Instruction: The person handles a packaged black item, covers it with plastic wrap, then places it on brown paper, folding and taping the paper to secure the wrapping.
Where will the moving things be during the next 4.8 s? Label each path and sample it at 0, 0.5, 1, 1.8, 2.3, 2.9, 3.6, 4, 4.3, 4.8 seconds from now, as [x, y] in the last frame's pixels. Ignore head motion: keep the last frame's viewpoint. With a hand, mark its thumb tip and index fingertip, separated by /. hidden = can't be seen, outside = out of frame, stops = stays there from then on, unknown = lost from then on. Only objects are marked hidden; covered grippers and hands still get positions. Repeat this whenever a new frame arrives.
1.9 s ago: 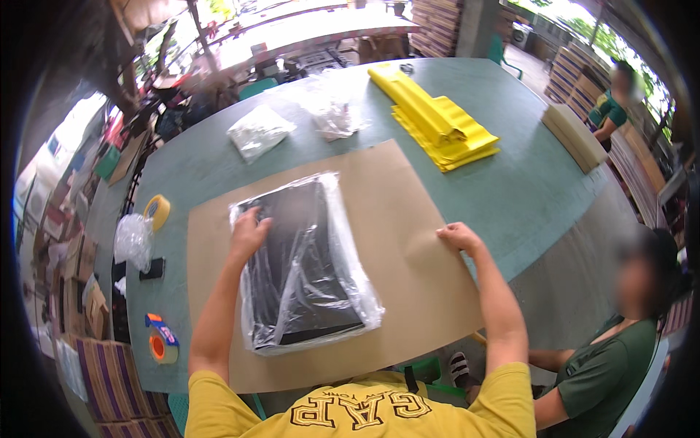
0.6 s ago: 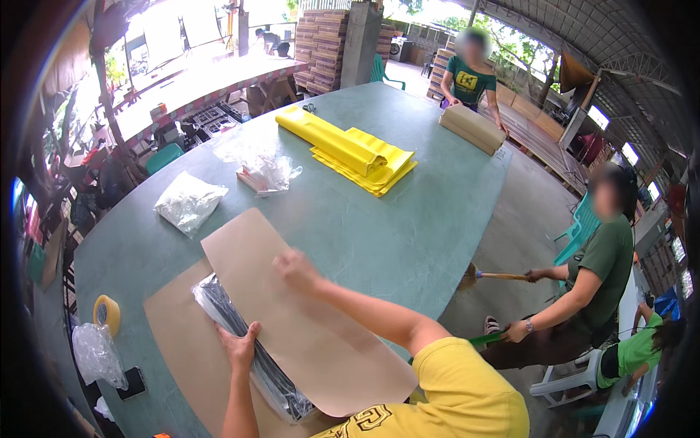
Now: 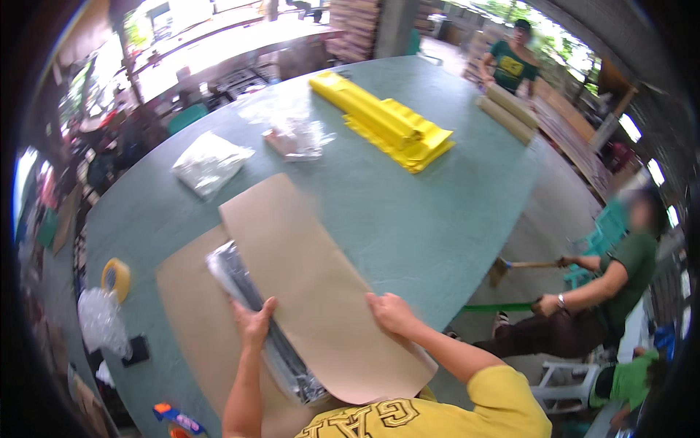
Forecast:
brown wrapping paper: [297, 298] [308, 302] [303, 302] [292, 309] [298, 304] [291, 301] [278, 295] [286, 308] [291, 314] [299, 306]
blue and orange tape dispenser: [178, 423] [178, 423] [178, 423] [178, 423] [178, 423] [178, 423] [178, 423] [178, 423] [178, 423] [177, 354]
left hand: [271, 303]/[232, 292] [269, 298]/[227, 287] [204, 361]/[177, 365] [224, 345]/[230, 360] [322, 305]/[315, 316] [225, 281]/[207, 270] [224, 232]/[205, 222] [294, 362]/[265, 358] [191, 417]/[184, 423] [163, 341]/[161, 334]
right hand: [365, 301]/[371, 312] [305, 276]/[310, 252] [308, 283]/[320, 250] [337, 312]/[299, 269] [340, 318]/[302, 268] [342, 311]/[319, 298] [348, 309]/[321, 298] [346, 302]/[320, 293] [324, 306]/[314, 291] [328, 315]/[314, 293]

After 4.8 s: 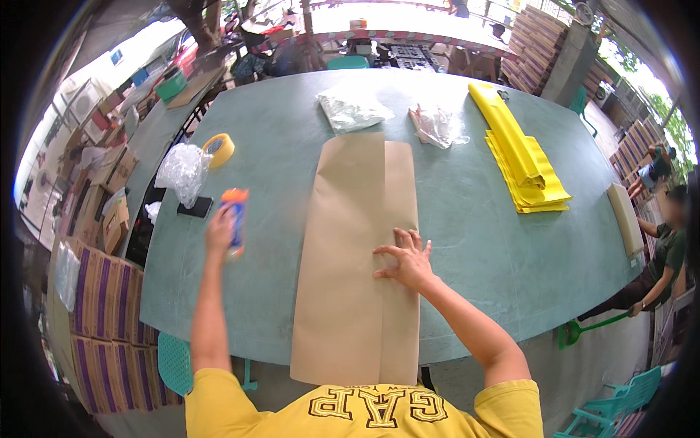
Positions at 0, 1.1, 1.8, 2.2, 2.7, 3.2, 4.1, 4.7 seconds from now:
brown wrapping paper: [359, 252] [354, 233] [360, 238] [362, 241] [362, 240] [355, 259] [341, 271] [365, 268]
blue and orange tape dispenser: [233, 221] [370, 189] [379, 216] [379, 217] [385, 214] [394, 356] [216, 319] [221, 305]
left hand: [228, 211]/[230, 206] [380, 226]/[365, 202] [396, 243]/[379, 223] [398, 245]/[381, 227] [399, 240]/[384, 224] [381, 379]/[359, 361] [237, 314]/[221, 289] [320, 391]/[318, 382]
right hand: [375, 279]/[377, 255] [360, 169]/[370, 175] [384, 137]/[381, 128] [382, 157]/[383, 147] [360, 192]/[369, 176] [344, 200]/[356, 169] [330, 305]/[340, 262] [376, 286]/[381, 262]

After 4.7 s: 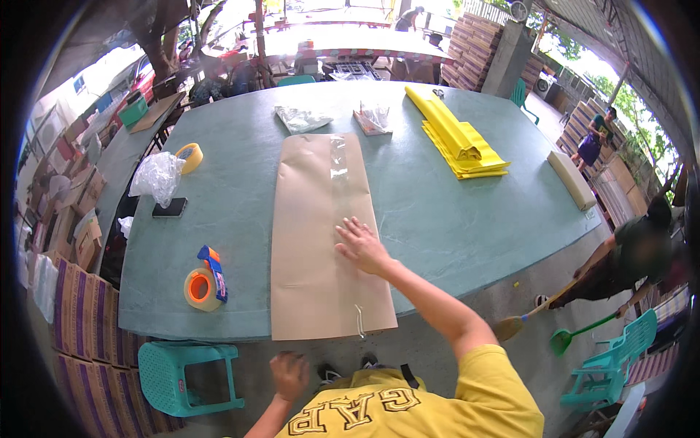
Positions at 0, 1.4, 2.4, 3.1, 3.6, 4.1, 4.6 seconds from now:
left hand: [305, 367]/[301, 357] [305, 377]/[313, 371] [322, 214]/[322, 214] [271, 300]/[274, 292] [321, 352]/[320, 324] [279, 301]/[286, 312] [295, 308]/[301, 312]
right hand: [338, 247]/[339, 227] [348, 318]/[360, 296] [286, 332]/[291, 321] [330, 315]/[331, 304] [383, 348]/[379, 342] [375, 273]/[365, 293] [362, 297]/[352, 306]

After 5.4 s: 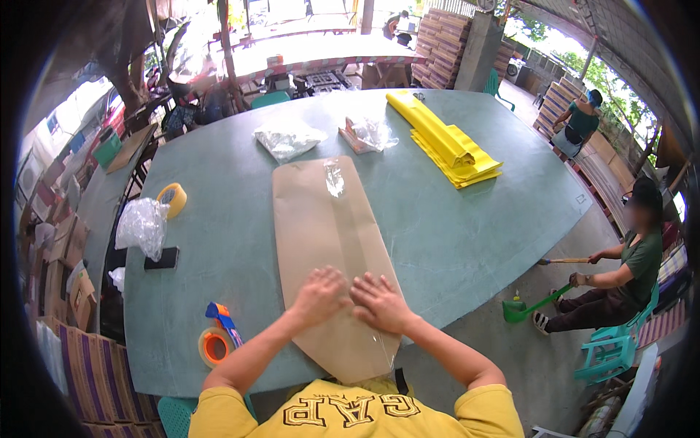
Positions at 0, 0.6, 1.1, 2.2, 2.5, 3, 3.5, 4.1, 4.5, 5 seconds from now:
brown wrapping paper: [334, 257] [327, 250] [334, 255] [334, 245] [334, 245] [327, 244] [326, 243] [330, 241] stops
left hand: [343, 306]/[341, 286] [321, 347]/[335, 321] [319, 343]/[337, 323] [348, 370]/[356, 358] [347, 358]/[353, 347] [343, 344]/[344, 339] [339, 344]/[340, 340] [329, 342]/[335, 330] [319, 344]/[330, 330] [345, 328]/[329, 321]
right hand: [361, 314]/[359, 288] [371, 337]/[347, 307] [354, 343]/[331, 315] [351, 329]/[330, 308] [350, 327]/[329, 308] [384, 322]/[366, 301] [385, 322]/[371, 305] [366, 326]/[351, 312] [366, 331]/[352, 315] [360, 322]/[354, 305]

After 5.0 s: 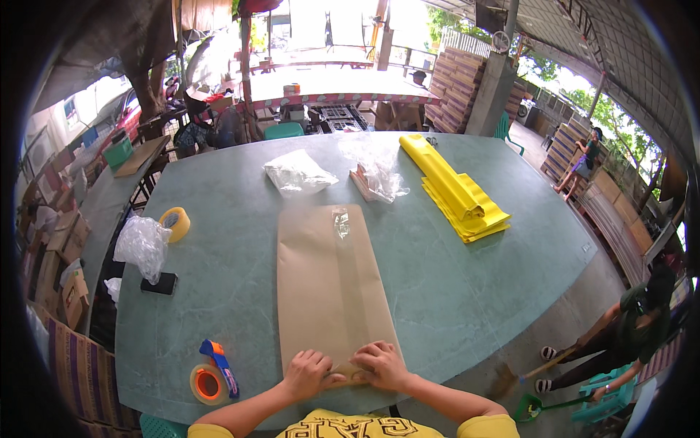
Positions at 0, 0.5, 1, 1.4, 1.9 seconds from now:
blue and orange tape dispenser: [214, 374] [214, 374] [215, 367] [308, 359] [336, 359]
left hand: [341, 378]/[325, 370] [340, 359]/[329, 362] [227, 373]/[213, 359] [290, 364]/[302, 344] [328, 367]/[345, 358]
right hand: [357, 374]/[352, 357] [342, 356]/[341, 366] [347, 349]/[341, 360] [351, 340]/[328, 340] [366, 339]/[345, 334]

